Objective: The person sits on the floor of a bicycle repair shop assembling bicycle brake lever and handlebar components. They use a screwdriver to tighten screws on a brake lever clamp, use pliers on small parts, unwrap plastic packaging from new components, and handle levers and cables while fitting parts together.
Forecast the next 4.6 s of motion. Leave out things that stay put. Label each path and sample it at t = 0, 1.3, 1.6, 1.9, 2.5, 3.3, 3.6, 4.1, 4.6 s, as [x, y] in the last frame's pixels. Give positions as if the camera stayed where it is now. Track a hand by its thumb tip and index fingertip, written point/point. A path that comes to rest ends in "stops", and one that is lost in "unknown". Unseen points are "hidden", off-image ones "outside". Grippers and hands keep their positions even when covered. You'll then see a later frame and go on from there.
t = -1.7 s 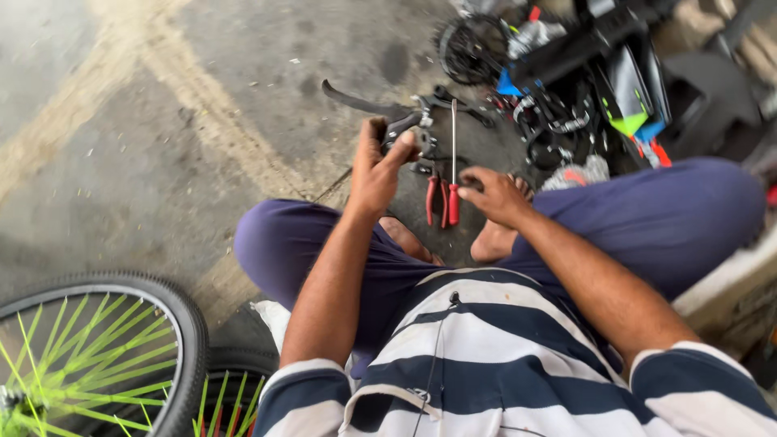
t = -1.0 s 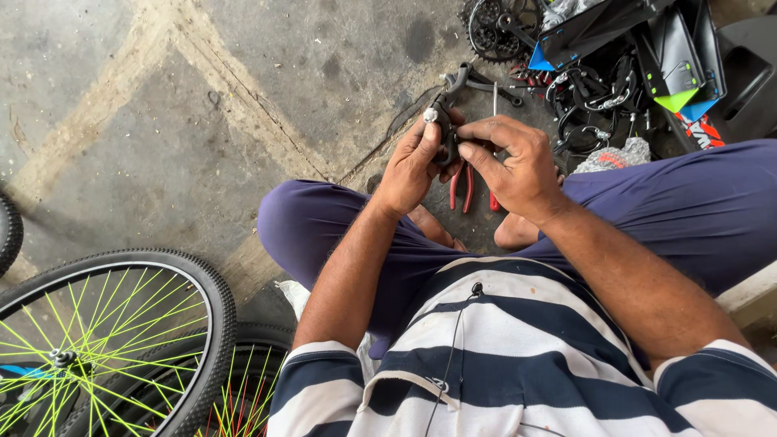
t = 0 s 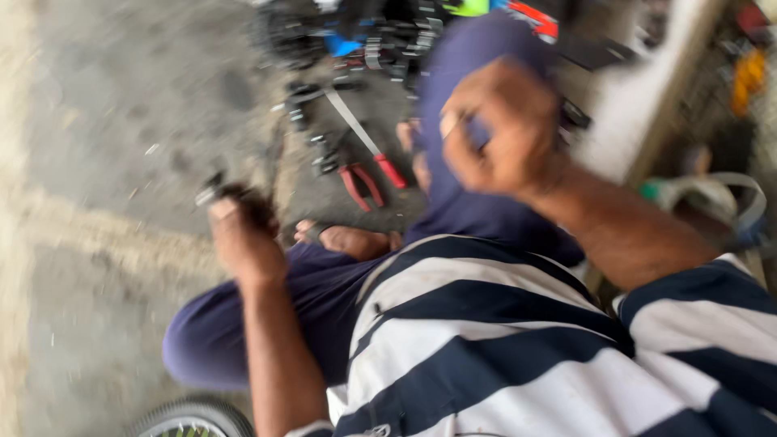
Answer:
black brake lever: [237, 200] [288, 177] [268, 202] [268, 203] [254, 229] [266, 232] stops
orange-handled scissors: [748, 75] hidden hidden [621, 47] [361, 189] [377, 185] [383, 186] [382, 154] [377, 164]
left hand: [219, 201]/[243, 189] [316, 189]/[292, 159] [299, 207]/[272, 183] [295, 209]/[271, 181] [289, 240]/[263, 203] [297, 244]/[271, 206] [303, 247]/[276, 207] [302, 247]/[277, 212] [293, 250]/[267, 214]
right hand: [455, 112]/[460, 108] [529, 161]/[535, 147] [546, 139]/[550, 119] [577, 96]/[584, 55] [393, 189]/[360, 175] [408, 188]/[370, 171] [413, 186]/[379, 172] [402, 183]/[382, 167] [402, 176]/[375, 154]

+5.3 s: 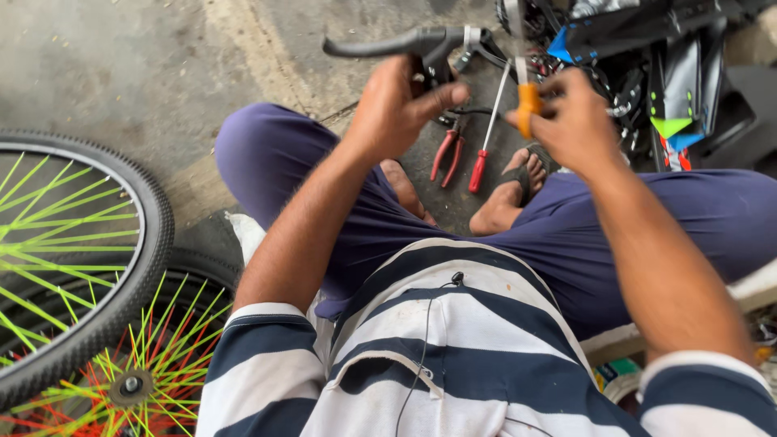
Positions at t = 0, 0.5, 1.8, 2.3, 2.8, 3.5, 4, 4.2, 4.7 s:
black brake lever: [427, 46] [464, 14] [427, 9] outside [549, 18] [563, 27] [596, 44] [603, 55] [455, 51]
orange-handled scissors: [524, 87] [521, 115] hidden hidden hidden hidden [512, 114] stops
red-handled screwdriver: hidden hidden hidden outside outside outside outside [682, 421] [531, 148]
small white and green bucket: [622, 382] [622, 382] [622, 382] [589, 398] [671, 370] [702, 371] [727, 373] stops
left hand: [462, 97]/[435, 76] [446, 58]/[442, 60] [429, 6]/[405, 16] outside/[411, 4] [541, 16]/[517, 12] [562, 24]/[537, 12] [555, 55]/[546, 44] [556, 72]/[531, 53] [461, 77]/[426, 61]
right hand: [512, 122]/[546, 95] [505, 127]/[529, 129] [621, 342]/[635, 347] [582, 408]/[568, 399] [664, 381]/[657, 369] outside [522, 429]/[532, 425] [644, 370]/[658, 360] [509, 164]/[512, 130]

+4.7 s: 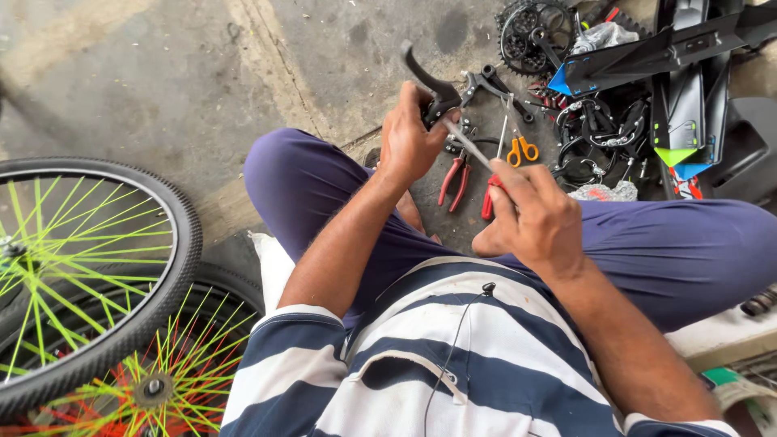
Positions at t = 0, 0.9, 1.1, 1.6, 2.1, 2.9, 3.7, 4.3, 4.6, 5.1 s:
black brake lever: [438, 97] [439, 97] [442, 98] [445, 112] [440, 108] [371, 66] stops
black brake lever: hidden hidden hidden hidden hidden [509, 72] [437, 80] [441, 86] [447, 89] [455, 100]
red-handled screwdriver: [495, 177] [451, 137] [456, 141] [466, 158] [506, 149] [526, 78] [473, 146] [462, 140] [467, 143] [463, 156]
left hand: [457, 114]/[425, 101] [450, 107]/[419, 97] [453, 111]/[423, 101] [456, 122]/[431, 112] [449, 122]/[423, 110] [466, 108]/[445, 85] [459, 98]/[429, 84] [461, 103]/[429, 88] [462, 107]/[432, 94] [466, 115]/[439, 103]
right hand: [495, 191]/[495, 161] [481, 181]/[467, 149] [481, 185]/[470, 154] [486, 199]/[478, 166] [508, 168]/[518, 148] [502, 98]/[516, 87] [498, 162]/[496, 129] [493, 162]/[478, 138] [498, 170]/[483, 144] [494, 179]/[489, 162]

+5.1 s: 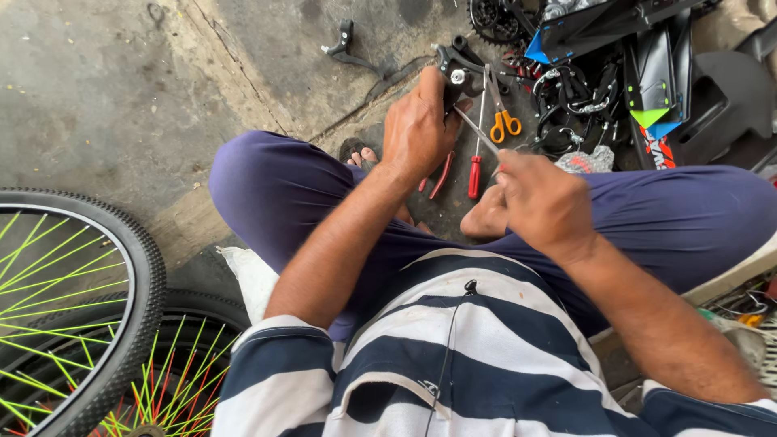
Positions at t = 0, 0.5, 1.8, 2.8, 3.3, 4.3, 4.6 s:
black brake lever: [455, 85] [452, 89] [458, 95] [457, 98] [454, 87] [463, 100] [467, 102]
red-handled screwdriver: [503, 158] [510, 165] [510, 168] [513, 170] [522, 164] [512, 178] [510, 182]
left hand: [468, 100]/[437, 89] [463, 101]/[436, 90] [466, 110]/[443, 93] [470, 117]/[443, 98] [477, 109]/[445, 88] [478, 113]/[449, 98] [478, 115]/[452, 100]
right hand: [513, 170]/[505, 153] [517, 168]/[513, 154] [515, 176]/[520, 158] [516, 189]/[513, 160] [515, 184]/[520, 156] [514, 177]/[498, 168] [508, 190]/[508, 169]

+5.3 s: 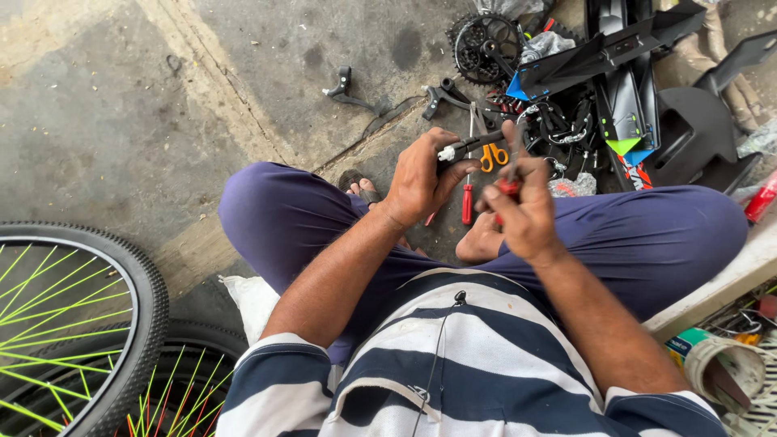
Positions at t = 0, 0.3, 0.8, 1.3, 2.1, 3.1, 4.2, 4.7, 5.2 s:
black brake lever: [456, 151] [444, 145] [453, 151] [400, 134] [388, 131] stops
black brake lever: [436, 97] [436, 97] [436, 97] [436, 97] [430, 105] [409, 109] [419, 134] [421, 130] [428, 135]
red-handled screwdriver: [507, 185] [515, 181] [514, 181] [545, 133] [509, 127] [495, 183] [478, 195] [481, 193] [484, 199]
left hand: [477, 170]/[456, 139] [472, 160]/[447, 134] [476, 164]/[449, 137] [418, 127]/[386, 121] [443, 105]/[432, 113] [430, 124]/[398, 102] [431, 134]/[409, 130] [436, 142]/[407, 139] [444, 140]/[419, 138]
right hand: [492, 189]/[508, 175] [495, 185]/[510, 171] [492, 178]/[507, 169] [524, 133]/[533, 123] [496, 130]/[497, 121] [498, 199]/[498, 171] [478, 206]/[473, 185] [479, 215]/[469, 185] [489, 209]/[483, 189]

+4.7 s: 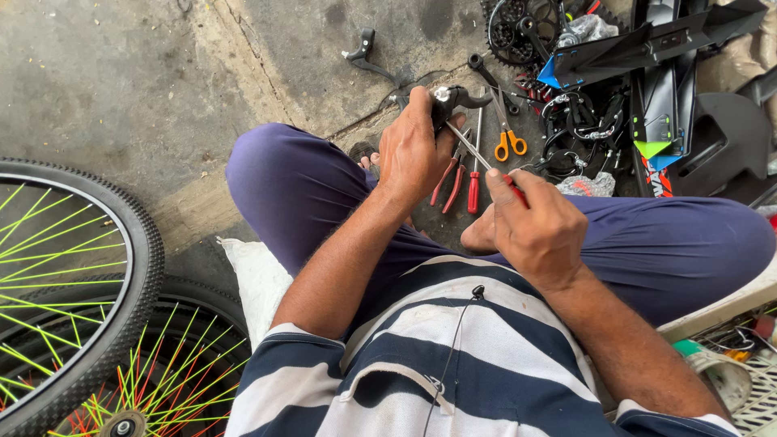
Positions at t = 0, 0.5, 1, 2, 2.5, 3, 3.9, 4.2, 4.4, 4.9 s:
black brake lever: [446, 103] [452, 110] [452, 112] [468, 111] [464, 108] [525, 164] [418, 136] [397, 130] [397, 130] hidden
black brake lever: [444, 139] [444, 139] [444, 139] [444, 139] [444, 139] [444, 139] [444, 139] [444, 139] [449, 144] [463, 70]
red-handled screwdriver: [503, 178] [504, 185] [505, 188] [510, 192] [514, 184] [579, 152] [576, 123] [582, 117] [572, 117] [573, 111]
left hand: [460, 119]/[430, 112] [469, 117]/[443, 111] [466, 119]/[443, 114] [476, 125]/[451, 117] [477, 124]/[451, 110] [489, 162]/[512, 116] [440, 76]/[421, 57] [443, 125]/[444, 119] [446, 136]/[443, 135] [467, 69]/[463, 61]
right hand: [497, 201]/[491, 168] [508, 196]/[504, 174] [504, 204]/[505, 177] [514, 197]/[505, 180] [522, 193]/[519, 171] [555, 155]/[564, 144] [563, 122]/[567, 119] [566, 113]/[569, 113] [557, 113]/[560, 115] [555, 109]/[558, 103]

